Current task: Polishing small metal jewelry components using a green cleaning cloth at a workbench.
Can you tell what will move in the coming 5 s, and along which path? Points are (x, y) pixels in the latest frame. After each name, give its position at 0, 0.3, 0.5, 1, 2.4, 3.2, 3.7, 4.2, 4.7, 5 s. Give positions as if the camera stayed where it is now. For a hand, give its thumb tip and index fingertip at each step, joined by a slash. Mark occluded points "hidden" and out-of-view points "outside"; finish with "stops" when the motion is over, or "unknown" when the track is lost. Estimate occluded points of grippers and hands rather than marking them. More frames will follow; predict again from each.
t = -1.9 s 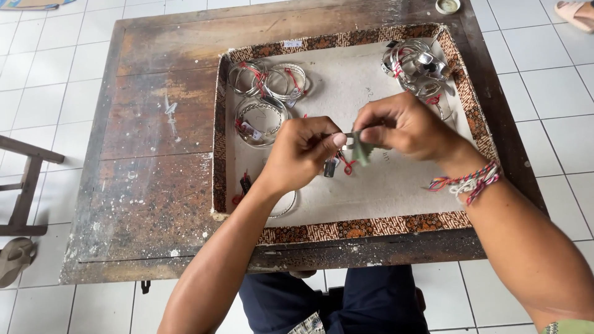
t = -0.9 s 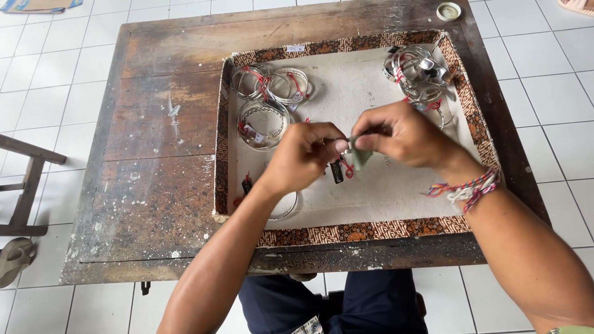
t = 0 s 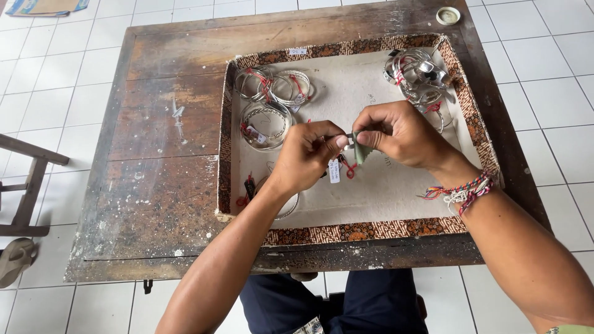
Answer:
silver cuff bracelet with red string and tags: (349, 141) (353, 146) (351, 144) (350, 142) (350, 128) (351, 127) (350, 118) (347, 124) (359, 130) (360, 124)
green polishing cloth: (361, 150) (374, 156) (366, 151) (369, 152) (371, 132) (344, 106) (348, 96) (343, 103) (343, 104) (349, 98)
left hand: (345, 137)/(347, 144) (342, 145)/(342, 154) (346, 138)/(344, 147) (343, 138)/(343, 149) (334, 130)/(337, 143) (346, 133)/(349, 147) (340, 129)/(348, 143) (340, 127)/(347, 145) (356, 142)/(359, 157) (353, 137)/(359, 152)
right hand: (349, 138)/(348, 144) (361, 146)/(361, 152) (357, 140)/(355, 148) (362, 138)/(362, 147) (373, 122)/(367, 108) (356, 114)/(350, 106) (366, 112)/(365, 96) (356, 120)/(351, 102) (376, 107)/(359, 102) (375, 107)/(360, 97)

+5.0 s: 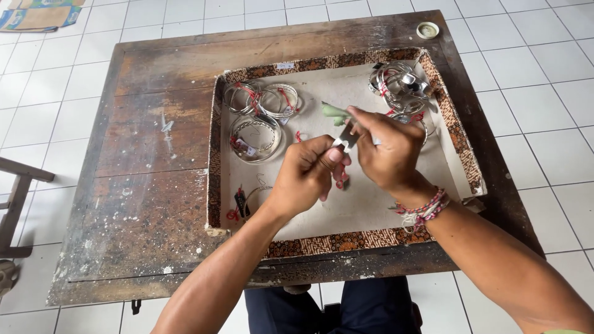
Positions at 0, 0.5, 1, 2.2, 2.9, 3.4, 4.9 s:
silver cuff bracelet with red string and tags: (346, 137) (347, 143) (345, 139) (336, 128) (329, 145) (341, 167) (345, 158)
green polishing cloth: (335, 112) (331, 121) (329, 118) (362, 94) (340, 136) (352, 163) (359, 159)
left hand: (340, 150)/(346, 165) (346, 156)/(348, 169) (344, 152)/(349, 164) (333, 141)/(341, 156) (332, 149)/(333, 164) (337, 169)/(342, 180) (339, 160)/(342, 174)
right hand: (360, 121)/(345, 111) (343, 123)/(340, 119) (348, 118)/(335, 112) (369, 96)/(360, 87) (341, 139)/(336, 126) (348, 176)/(363, 181) (343, 144)/(347, 149)

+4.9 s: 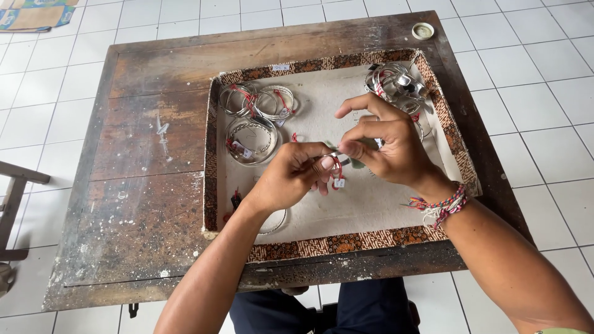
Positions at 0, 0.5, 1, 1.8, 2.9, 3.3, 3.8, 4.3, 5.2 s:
silver cuff bracelet with red string and tags: (341, 159) (335, 160) (335, 161) (335, 163) (334, 162) (335, 162) (340, 165) (333, 161) (341, 178)
green polishing cloth: (355, 160) (348, 165) (347, 168) (345, 169) (345, 170) (348, 168) (353, 171) (345, 170) (360, 181)
right hand: (339, 145)/(343, 150) (343, 158)/(340, 160) (340, 156)/(340, 160) (339, 159)/(340, 163) (338, 160)/(342, 165) (340, 159)/(344, 165) (348, 163)/(347, 167) (337, 162)/(340, 165) (357, 174)/(359, 180)

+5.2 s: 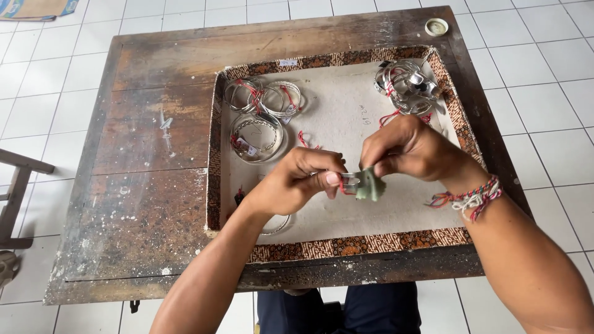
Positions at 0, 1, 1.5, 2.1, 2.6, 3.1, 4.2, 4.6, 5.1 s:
silver cuff bracelet with red string and tags: (349, 181) (348, 174) (346, 172) (343, 171) (343, 171) (343, 172) (350, 181) (340, 167) (346, 180)
green polishing cloth: (368, 185) (365, 182) (367, 179) (357, 178) (364, 177) (357, 182) (373, 192) (354, 171) (370, 190)
left hand: (343, 175)/(346, 190) (335, 167)/(330, 184) (335, 172)/(339, 179) (339, 165)/(335, 182) (337, 166)/(334, 181) (342, 168)/(337, 184) (345, 175)/(343, 194) (336, 161)/(336, 175) (332, 170)/(332, 188)
right hand: (366, 177)/(367, 184) (362, 169)/(363, 173) (365, 167)/(362, 173) (351, 175)/(355, 179) (363, 166)/(366, 170) (350, 176)/(355, 179) (366, 190)/(372, 191) (349, 168)/(351, 167) (366, 186)/(368, 191)

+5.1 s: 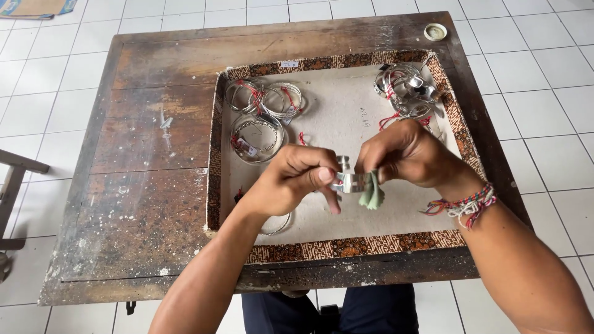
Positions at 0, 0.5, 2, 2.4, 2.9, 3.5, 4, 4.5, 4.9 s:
silver cuff bracelet with red string and tags: (348, 181) (350, 178) (346, 144) (349, 145) (345, 145) (345, 150) (346, 149) (346, 142) (343, 140)
green polishing cloth: (371, 191) (371, 187) (347, 118) (349, 118) (335, 128) (335, 129) (336, 128) (343, 122) (333, 129)
left hand: (334, 171)/(334, 189) (340, 171)/(335, 190) (349, 156)/(352, 164) (354, 162)/(360, 170) (353, 152)/(355, 174) (355, 160)/(353, 184) (353, 158)/(354, 181) (353, 154)/(354, 176) (349, 152)/(351, 176)
right hand: (368, 187)/(369, 192) (366, 180)/(370, 184) (361, 124)/(357, 124) (358, 126)/(356, 124) (357, 131)/(347, 126) (357, 132)/(348, 132) (357, 133)/(348, 135) (357, 136)/(351, 111) (354, 132)/(343, 118)

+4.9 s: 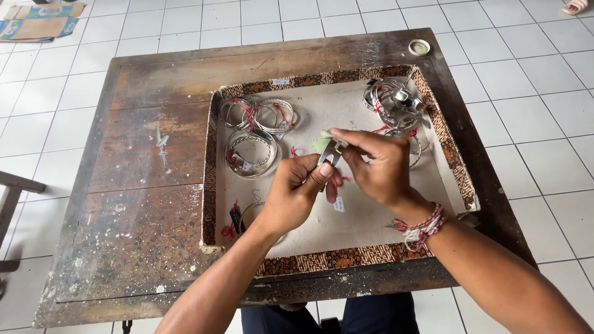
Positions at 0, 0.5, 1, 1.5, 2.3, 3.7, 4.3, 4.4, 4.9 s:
silver cuff bracelet with red string and tags: (331, 153) (337, 156) (343, 160) (340, 161) (333, 159) (339, 161) (329, 166) (330, 166) (345, 166)
green polishing cloth: (323, 142) (326, 143) (331, 146) (329, 144) (321, 146) (326, 146) (319, 150) (317, 150) (330, 156)
left hand: (338, 165)/(341, 187) (348, 170)/(342, 187) (346, 176)/(344, 191) (345, 171)/(347, 190) (339, 162)/(333, 187) (343, 170)/(347, 192) (339, 160)/(343, 186) (339, 161)/(342, 187) (349, 182)/(351, 197)
right hand: (343, 145)/(332, 131) (345, 142)/(333, 134) (349, 140)/(336, 132) (345, 138)/(337, 131) (343, 142)/(330, 141) (337, 147)/(338, 133) (330, 163)/(324, 156) (327, 161)/(325, 152) (341, 150)/(333, 142)

